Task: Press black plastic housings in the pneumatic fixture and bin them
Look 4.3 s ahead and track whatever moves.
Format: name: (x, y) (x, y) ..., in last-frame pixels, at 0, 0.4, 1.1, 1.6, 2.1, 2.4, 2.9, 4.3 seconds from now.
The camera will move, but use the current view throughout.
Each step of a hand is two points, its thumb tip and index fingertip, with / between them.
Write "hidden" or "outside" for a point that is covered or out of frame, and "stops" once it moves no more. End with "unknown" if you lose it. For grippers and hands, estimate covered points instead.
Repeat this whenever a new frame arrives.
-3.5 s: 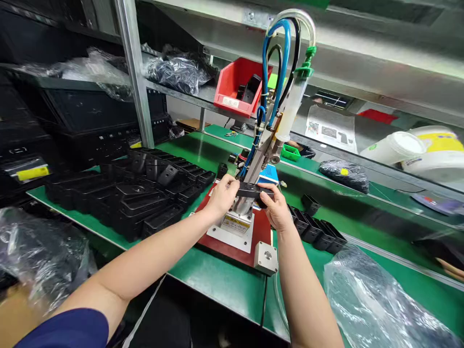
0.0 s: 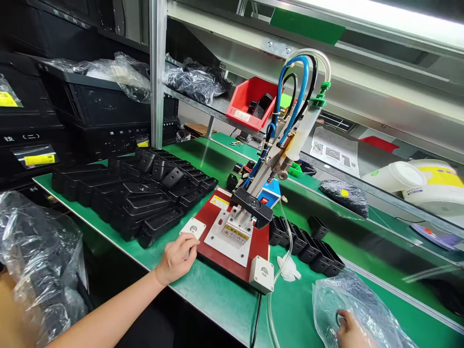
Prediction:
left hand: (193, 244)/(199, 243) (192, 245)/(199, 243) (192, 244)/(198, 243) (190, 244)/(197, 243) (184, 240)/(196, 239) (182, 238)/(195, 232) stops
right hand: (335, 315)/(331, 310) (292, 255)/(289, 250) (250, 208)/(249, 201) (242, 213)/(249, 198) (256, 254)/(262, 241) (240, 267)/(238, 258) (238, 268)/(235, 260) (239, 269)/(237, 266)

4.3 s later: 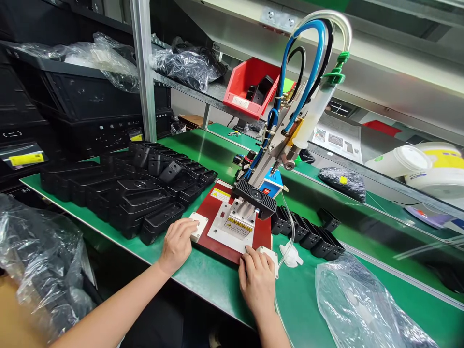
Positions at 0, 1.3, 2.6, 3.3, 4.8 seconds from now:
left hand: (186, 233)/(198, 230) (186, 232)/(198, 230) (186, 232)/(199, 230) (187, 232)/(200, 229) (178, 231)/(189, 224)
right hand: (244, 260)/(241, 257) (262, 277)/(266, 263) (262, 268)/(267, 261) (264, 269)/(267, 262) (276, 274)/(275, 266)

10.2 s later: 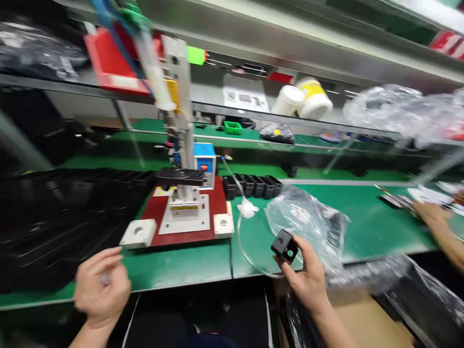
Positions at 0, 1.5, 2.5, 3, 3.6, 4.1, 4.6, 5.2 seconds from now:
black open rectangular housing shell: (284, 246) (166, 287) (181, 218) (180, 168) (180, 167) (182, 168) (176, 166) (178, 168)
right hand: (279, 255)/(288, 237) (164, 321)/(169, 312) (192, 227)/(203, 197) (184, 172)/(192, 158) (183, 166)/(190, 161) (186, 171)/(192, 161) (178, 174)/(176, 162) (178, 174)/(180, 164)

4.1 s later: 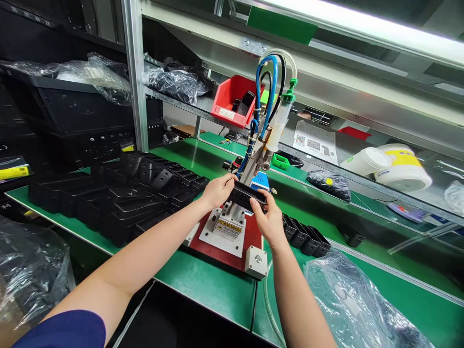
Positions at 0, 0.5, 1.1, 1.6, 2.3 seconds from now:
left hand: (232, 180)/(238, 181) (231, 181)/(239, 180) (231, 181)/(239, 181) (235, 186)/(235, 177) (231, 185)/(226, 182)
right hand: (253, 199)/(256, 190) (245, 199)/(245, 187) (244, 198)/(246, 190) (253, 202)/(261, 189) (255, 201)/(257, 192)

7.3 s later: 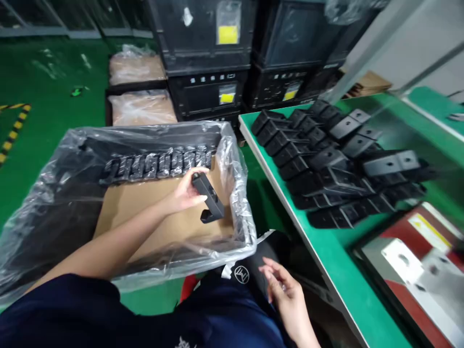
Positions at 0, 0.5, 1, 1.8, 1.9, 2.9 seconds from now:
black ribbed housing with hinged clip: (207, 196) outside outside outside outside outside
small crumpled clear plastic bag: (276, 287) outside outside outside outside outside
left hand: (208, 199)/(207, 176) outside/(454, 334) outside outside outside outside
right hand: (266, 270)/(263, 260) outside outside outside outside outside

